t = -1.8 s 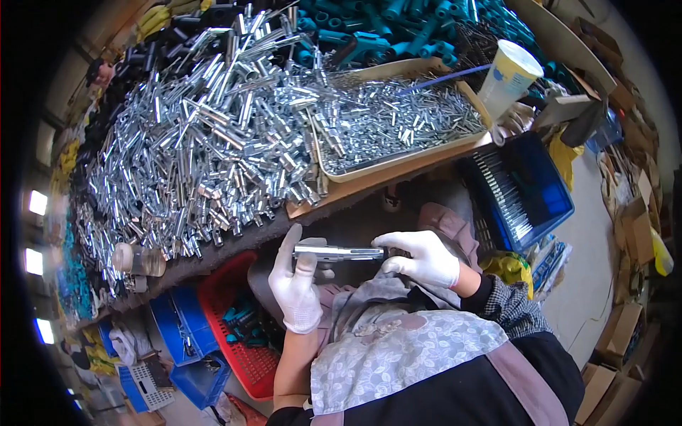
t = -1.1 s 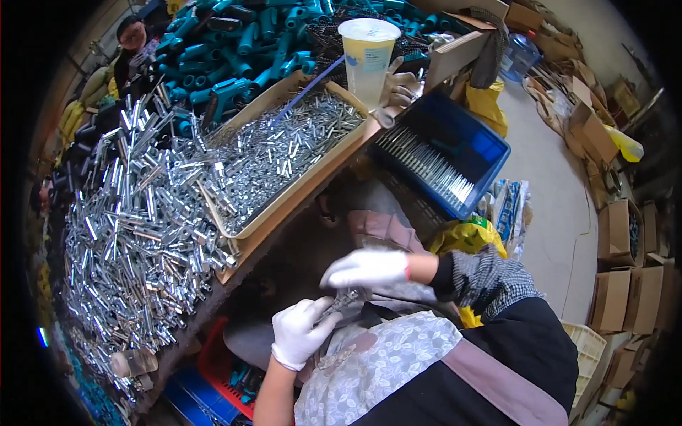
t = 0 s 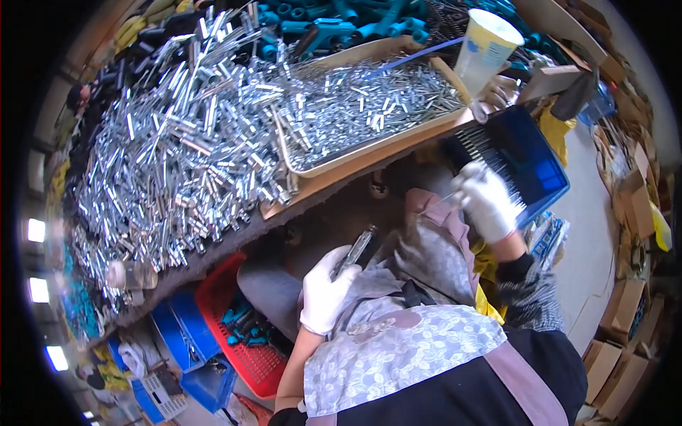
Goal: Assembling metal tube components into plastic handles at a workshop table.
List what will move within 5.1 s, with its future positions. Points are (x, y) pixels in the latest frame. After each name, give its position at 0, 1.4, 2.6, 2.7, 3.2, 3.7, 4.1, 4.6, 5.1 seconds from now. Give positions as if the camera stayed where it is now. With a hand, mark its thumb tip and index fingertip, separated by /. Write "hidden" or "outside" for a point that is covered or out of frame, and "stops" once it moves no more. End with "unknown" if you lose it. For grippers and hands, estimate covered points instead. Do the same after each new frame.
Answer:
silver metal valve tube: (356, 251) (331, 279) (339, 281) (335, 282) (341, 287) (342, 276) (348, 272) (333, 268) (330, 267)
thin metal rod: (452, 197) (384, 230) (367, 249) (365, 249) (370, 261) hidden hidden hidden hidden
left hand: (356, 269)/(349, 252) (336, 290)/(325, 272) (344, 292)/(334, 276) (341, 292)/(331, 276) (343, 298)/(334, 281) (345, 290)/(335, 274) (349, 281)/(341, 269) (336, 277)/(328, 266) (332, 277)/(322, 268)
right hand: (464, 182)/(462, 173) (395, 226)/(392, 221) (365, 261)/(363, 248) (368, 251)/(363, 248) (367, 264)/(366, 259) (371, 231)/(344, 237) (360, 233)/(343, 247) (361, 203)/(343, 204) (388, 31)/(389, 31)

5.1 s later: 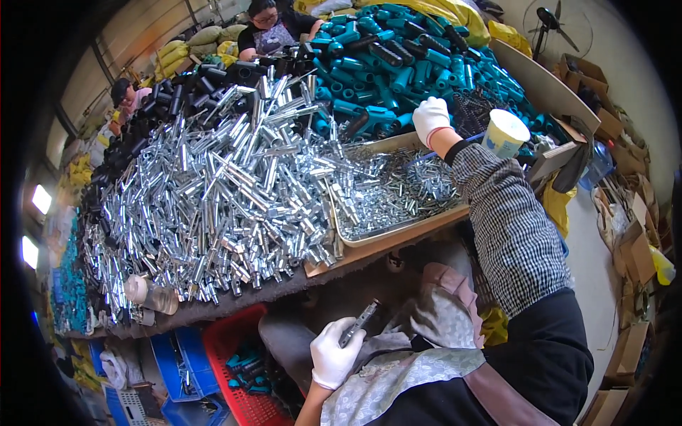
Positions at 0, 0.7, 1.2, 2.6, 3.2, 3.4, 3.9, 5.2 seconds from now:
teal slotted plastic sleeve: hidden (408, 276) (410, 291) (390, 320) (377, 322) (376, 323) (377, 328) (378, 337)
small metal pin: hidden hidden hidden hidden (381, 283) (384, 309) (374, 294) hidden
left hand: (360, 332)/(352, 323) (354, 328)/(345, 315) (354, 343)/(349, 330) (390, 339)/(383, 313) (376, 341)/(369, 314) (374, 339)/(367, 316) (374, 347)/(365, 322) (382, 350)/(378, 326)
right hand: (421, 119)/(422, 118) (430, 264)/(424, 254) (428, 280)/(425, 271) (398, 189)/(394, 189) (394, 270)/(388, 267) (392, 305)/(387, 302) (384, 296)/(381, 293) (392, 343)/(392, 332)

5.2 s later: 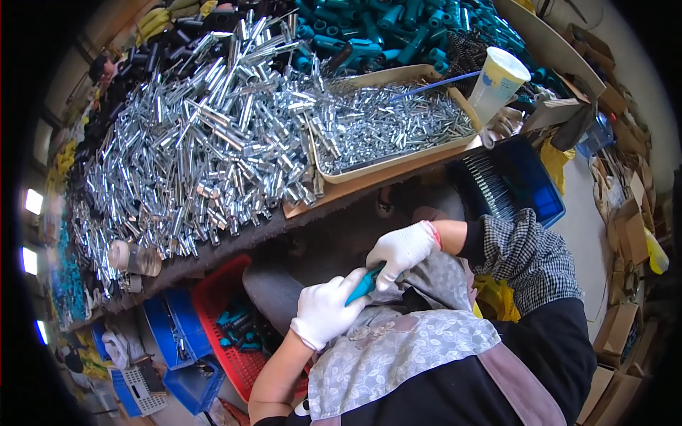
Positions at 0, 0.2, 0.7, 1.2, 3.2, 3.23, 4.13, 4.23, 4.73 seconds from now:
silver metal valve tube: hidden hidden hidden hidden hidden hidden (337, 290) (337, 293) (311, 291)
teal slotted plastic sleeve: (364, 285) (366, 288) (370, 264) (364, 259) (368, 259) (366, 259) (335, 240) (337, 243) (298, 240)
left hand: (369, 300)/(364, 273) (371, 302)/(368, 274) (365, 285)/(358, 257) (361, 279)/(352, 252) (361, 279)/(354, 255) (360, 279)/(352, 256) (335, 262)/(329, 241) (338, 263)/(332, 240) (286, 260)/(305, 235)
right hand: (380, 293)/(379, 280) (374, 291)/(379, 283) (365, 147)/(366, 142) (376, 127)/(373, 125) (361, 150)/(368, 145) (361, 146)/(367, 142) (342, 248)/(341, 237) (341, 250)/(334, 233) (305, 140)/(303, 134)

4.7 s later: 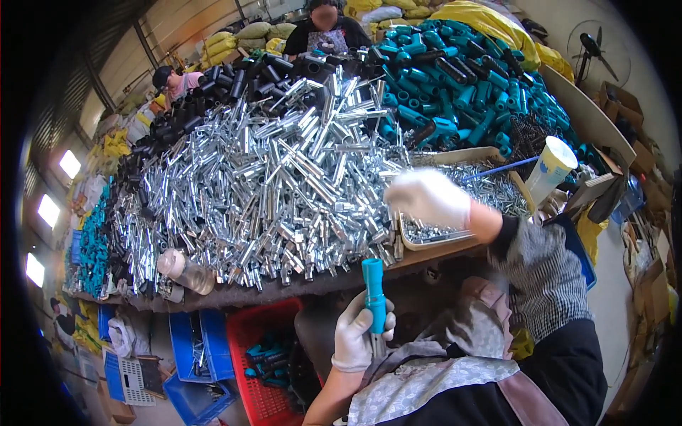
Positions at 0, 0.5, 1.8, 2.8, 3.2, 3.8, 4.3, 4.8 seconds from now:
silver metal valve tube: (377, 341) (369, 338) (411, 358) hidden hidden hidden hidden hidden
teal slotted plastic sleeve: (374, 295) (371, 297) (424, 325) (424, 320) (426, 319) (424, 320) (405, 308) (405, 306)
black plastic grip sleeve: hidden hidden (438, 289) (423, 321) (426, 319) (424, 320) (406, 308) (405, 306)
dark coil spring: hidden hidden hidden hidden hidden hidden (457, 149) (496, 196)
left hand: (363, 311)/(378, 291) (362, 309)/(378, 295) (421, 321)/(424, 306) (433, 334)/(419, 306) (433, 334)/(422, 306) (431, 334)/(420, 306) (418, 322)/(401, 295) (416, 318)/(399, 296)
right hand: (394, 207)/(391, 201) (380, 108)/(382, 106) (450, 287)/(433, 259) (498, 152)/(498, 151) (509, 153)/(506, 152) (508, 155)/(505, 149) (467, 144)/(464, 144) (501, 199)/(490, 190)

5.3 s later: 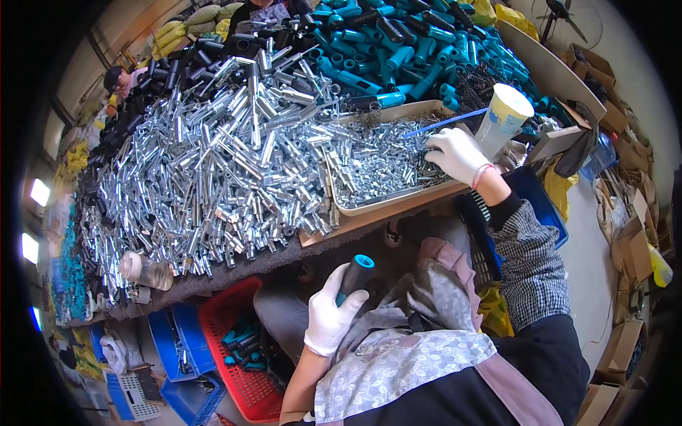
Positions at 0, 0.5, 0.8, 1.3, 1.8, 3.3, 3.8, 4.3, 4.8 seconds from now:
teal slotted plastic sleeve: (355, 279) (354, 278) (352, 273) (340, 293) (337, 293) hidden hidden hidden hidden
black plastic grip sleeve: (355, 279) (354, 278) (353, 273) (355, 276) (350, 276) (372, 295) (362, 315) (365, 309) (324, 301)
teal and black pistol handle: (377, 102) (377, 102) (377, 102) (377, 102) (377, 102) (422, 261) (412, 262) (420, 299) (357, 264)
left hand: (370, 292)/(346, 265) (370, 293)/(346, 266) (369, 288)/(349, 260) (363, 293)/(344, 260) (364, 291)/(343, 259) (386, 313)/(364, 282) (365, 335)/(362, 305) (358, 330)/(352, 296) (342, 318)/(329, 305)
right hand: (428, 155)/(430, 148) (438, 139)/(438, 134) (385, 236)/(383, 232) (354, 245)/(356, 239) (340, 246)/(337, 235) (434, 215)/(395, 238) (405, 303)/(384, 302) (389, 289)/(379, 292) (396, 267)/(374, 257)

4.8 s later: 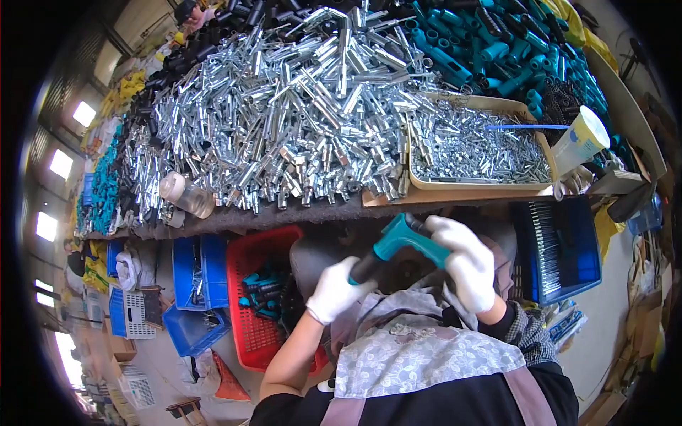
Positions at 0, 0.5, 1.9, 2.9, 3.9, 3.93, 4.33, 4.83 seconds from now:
silver metal valve tube: hidden hidden (439, 208) (401, 235) (401, 268) (400, 269) (403, 283) (411, 288)
teal slotted plastic sleeve: hidden hidden (449, 240) (423, 254) hidden hidden hidden hidden
black plastic grip sleeve: (365, 267) (373, 301) (456, 269) hidden hidden hidden hidden hidden
teal and black pistol handle: (413, 237) (430, 284) (466, 301) (481, 288) (494, 274) (493, 275) (486, 271) (488, 271)
silver metal nozzle tip: hidden hidden hidden (381, 201) (375, 255) (378, 260) (384, 279) (385, 285)
left hand: (378, 289)/(368, 272) (376, 300)/(372, 285) (419, 179)/(421, 145) (365, 184)/(384, 199) (381, 266)/(381, 251) (380, 270)/(382, 256) (370, 291)/(386, 290) (388, 296)/(392, 277)
right hand: (453, 251)/(435, 234) (452, 241)/(426, 231) (450, 247)/(425, 229) (416, 265)/(410, 233) (415, 276)/(407, 266) (416, 279)/(406, 271) (416, 287)/(406, 281) (421, 292)/(414, 286)

